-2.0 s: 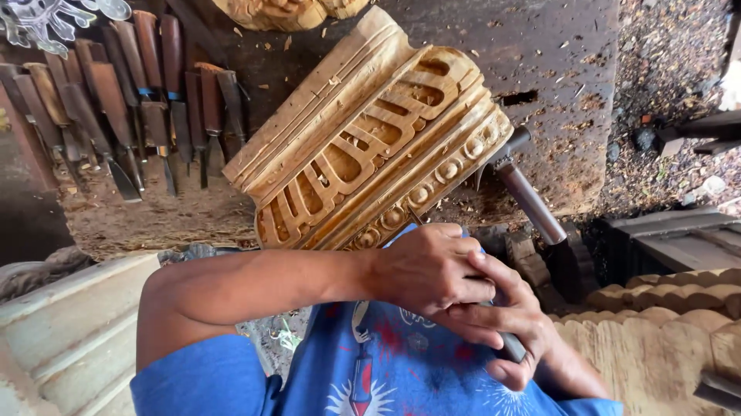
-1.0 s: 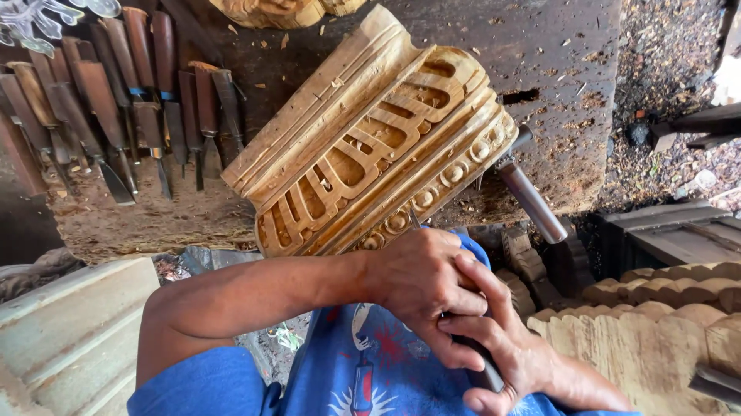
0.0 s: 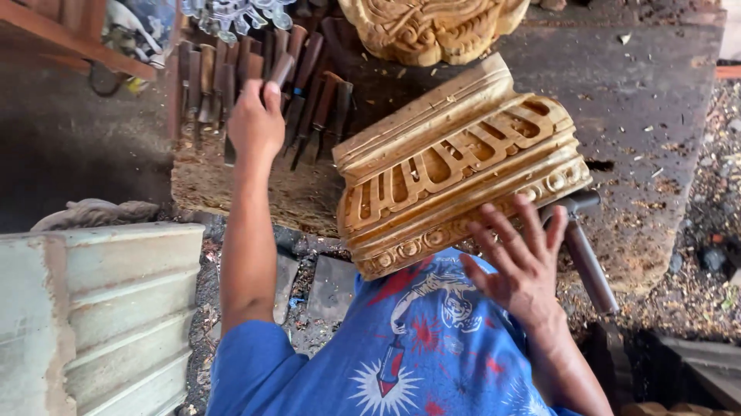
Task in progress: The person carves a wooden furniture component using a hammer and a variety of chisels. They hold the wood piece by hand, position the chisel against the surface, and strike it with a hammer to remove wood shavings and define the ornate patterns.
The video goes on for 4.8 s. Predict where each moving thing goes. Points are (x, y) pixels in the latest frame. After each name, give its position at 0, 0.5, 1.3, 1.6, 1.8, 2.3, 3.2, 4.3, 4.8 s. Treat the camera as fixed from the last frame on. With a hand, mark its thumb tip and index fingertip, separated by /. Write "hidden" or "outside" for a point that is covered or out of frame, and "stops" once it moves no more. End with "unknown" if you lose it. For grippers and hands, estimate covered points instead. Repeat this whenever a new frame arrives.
carved wooden molding block: (461, 171) (444, 173) (461, 166) (468, 172) (455, 165) (444, 163) (474, 165) stops
narrow chisel with long gray-brown handle: (276, 81) (330, 115) stops
chisel with black handle: (292, 122) (292, 122) (292, 122) (317, 122) (301, 112) (291, 110) (388, 139) (451, 164) (428, 175)
left hand: (273, 82)/(264, 86) (284, 119)/(271, 105) (313, 134)/(298, 138) (308, 130)/(311, 146) (303, 131)/(304, 142) (290, 118)/(296, 139) (397, 165)/(386, 143) (449, 188)/(446, 155) (433, 201)/(427, 160)
right hand: (463, 249)/(473, 218) (456, 242)/(471, 204) (454, 252)/(459, 224) (473, 243)/(486, 216) (463, 235)/(471, 209) (452, 231)/(466, 198) (470, 268)/(491, 238) (457, 269)/(478, 247) (466, 270)/(488, 243)

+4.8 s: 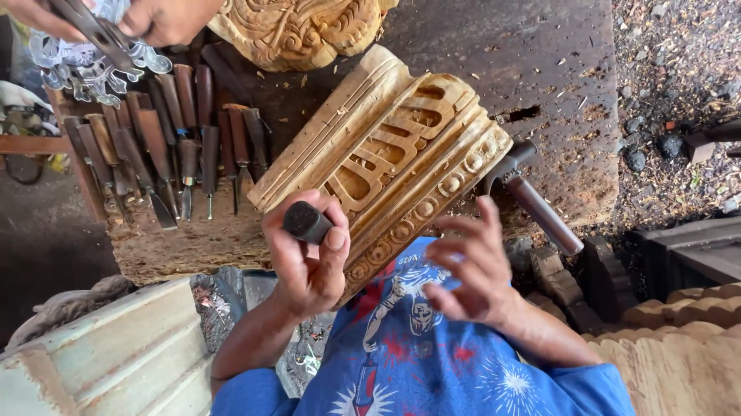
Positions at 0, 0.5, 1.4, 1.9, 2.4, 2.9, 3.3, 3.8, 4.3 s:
carved wooden molding block: (382, 162) (382, 162) (382, 162) (382, 162) (393, 175) (385, 170) (368, 163) (376, 155) (439, 140)
narrow chisel with long gray-brown handle: (210, 166) (210, 166) (210, 166) (210, 166) (210, 166) (210, 166) (187, 161) (67, 203) (337, 249)
chisel with black handle: (308, 224) (369, 246) (439, 275) (373, 213) (159, 143) (210, 158) stops
left hand: (340, 233)/(313, 196) (382, 262)/(378, 234) (476, 338)/(469, 310) (405, 217)/(390, 185) (189, 141)/(164, 140) (203, 170)/(193, 166) (196, 188)/(182, 179) (204, 173)/(205, 168) (379, 206)/(381, 197)
right hand: (413, 276)/(425, 243) (455, 308)/(435, 253) (455, 359)/(475, 279) (474, 281)/(484, 233) (457, 220)/(512, 159) (441, 207)/(503, 150) (419, 206)/(481, 157) (395, 271)/(397, 238) (315, 233)/(284, 156)

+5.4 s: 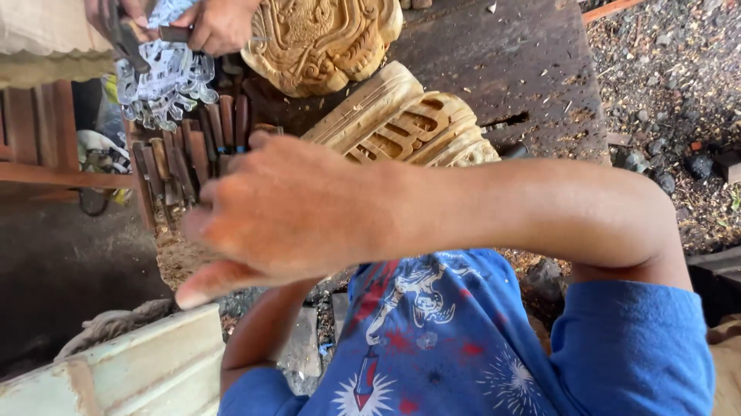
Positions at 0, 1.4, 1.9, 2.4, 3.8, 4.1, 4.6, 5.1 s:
carved wooden molding block: (399, 144) (399, 144) (399, 144) (399, 144) (372, 174) (372, 175) (379, 178) (360, 160)
narrow chisel with long gray-brown handle: hidden hidden hidden hidden (196, 174) (199, 179) (182, 191) (182, 191)
chisel with black handle: hidden hidden hidden hidden hidden hidden (259, 241) (237, 189)
left hand: (358, 238)/(356, 228) (362, 232)/(357, 218) (387, 207)/(378, 193) (360, 200)/(345, 186) (251, 178)/(236, 183) (225, 174)/(220, 178) (281, 237)/(265, 232) (246, 193)/(242, 185)
right hand: (195, 304)/(250, 232) (218, 319)/(217, 225) (217, 311)/(234, 222) (192, 308)/(249, 227) (447, 121)/(441, 84) (453, 121)/(445, 87) (481, 133)/(465, 96) (470, 150)/(473, 98)

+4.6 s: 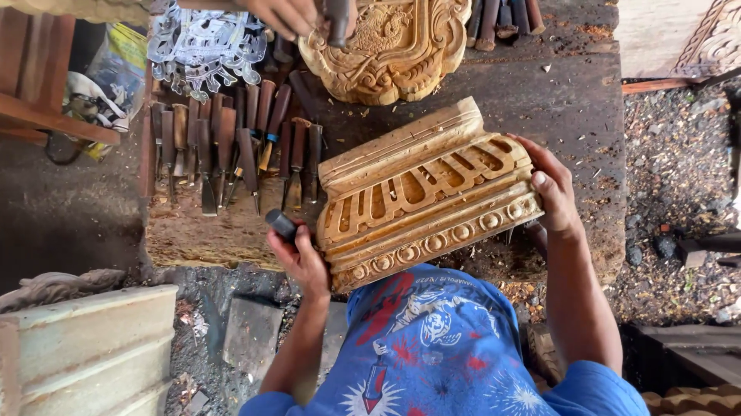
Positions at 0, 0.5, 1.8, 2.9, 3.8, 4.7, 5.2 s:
carved wooden molding block: (426, 194) (413, 172) (393, 175) stops
chisel with black handle: (284, 228) (272, 172) hidden (339, 264) (347, 252) (287, 240) (396, 196)
left hand: (300, 228)/(285, 220) (277, 176)/(273, 168) (368, 258)/(338, 240) (376, 257)/(364, 243) (366, 261)/(358, 236) (302, 240)/(283, 226) (393, 186)/(406, 170)
right hand: (535, 176)/(518, 138) (521, 189)/(525, 142) (325, 278)/(314, 258) (342, 275)/(321, 269) (351, 242)/(313, 201) (406, 184)/(396, 155) (513, 245)/(504, 239)

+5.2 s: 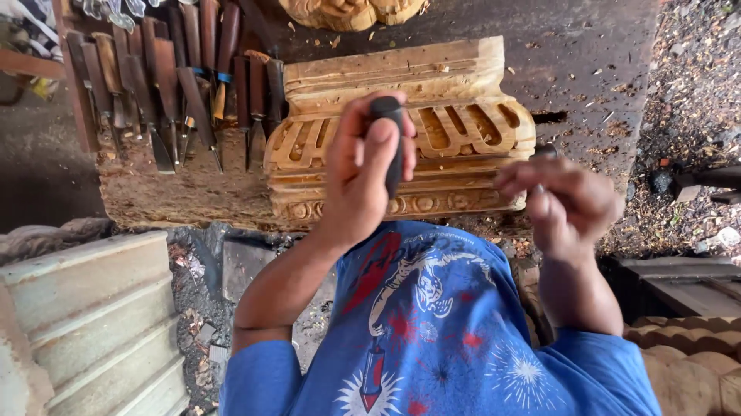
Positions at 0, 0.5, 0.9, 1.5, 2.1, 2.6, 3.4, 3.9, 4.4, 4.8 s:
carved wooden molding block: (405, 133) (425, 127) (427, 124) (416, 123) (411, 124) (410, 125) (406, 124) (401, 123) (405, 124) (425, 125)
chisel with black handle: (390, 144) (435, 130) (438, 122) (438, 111) (441, 122) (449, 118) (410, 136) (478, 150) (349, 121) (320, 173)
left hand: (386, 132)/(403, 107) (447, 110)/(455, 81) (456, 111)/(458, 82) (460, 112)/(460, 79) (453, 111)/(466, 84) (467, 121)/(472, 91) (423, 140)/(458, 122) (495, 164)/(510, 142) (371, 131)/(367, 98) (337, 185)/(330, 148)
right hand: (536, 204)/(522, 193) (558, 145)/(542, 149) (555, 144)/(540, 148) (558, 138)/(543, 143) (555, 142)/(542, 148) (553, 140)/(538, 147) (552, 153)/(540, 158) (547, 150)/(535, 157) (553, 149)/(539, 157) (533, 189)/(535, 183)

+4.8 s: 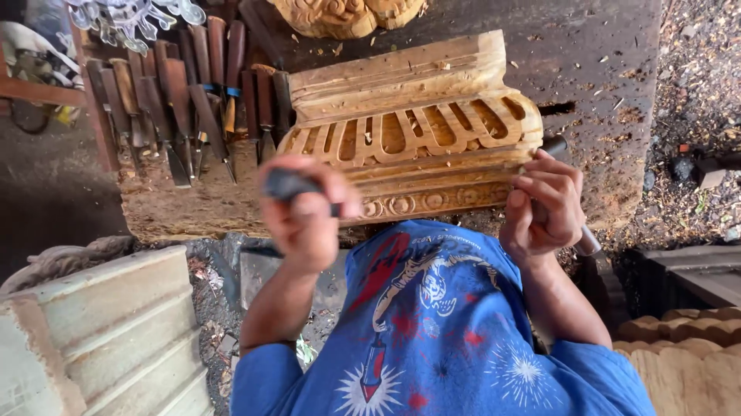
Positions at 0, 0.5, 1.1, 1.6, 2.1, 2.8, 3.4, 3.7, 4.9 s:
carved wooden molding block: (405, 129) (392, 130) (411, 137) (414, 94) (419, 102) (434, 105) (422, 103) stops
narrow chisel with long gray-brown handle: (211, 127) (211, 127) (211, 127) (211, 127) (176, 104) (155, 123) (315, 123) (353, 106) (359, 95)
chisel with black handle: (296, 190) (246, 146) (256, 165) (238, 157) (221, 115) stops
left hand: (313, 200)/(305, 164) (268, 134)/(245, 120) (268, 154)/(258, 149) (234, 156)/(213, 146) (218, 101)/(192, 93) (185, 123)/(156, 128) (280, 96)/(308, 61) (315, 92)/(356, 46) (331, 106)/(352, 60)
right hand: (515, 186)/(519, 179) (506, 393)/(510, 383) (562, 196)/(563, 164) (586, 92)/(554, 63) (561, 103)/(545, 82) (589, 123)/(574, 82) (522, 111)/(508, 98) (470, 91)/(466, 72) (344, 117)/(321, 37)

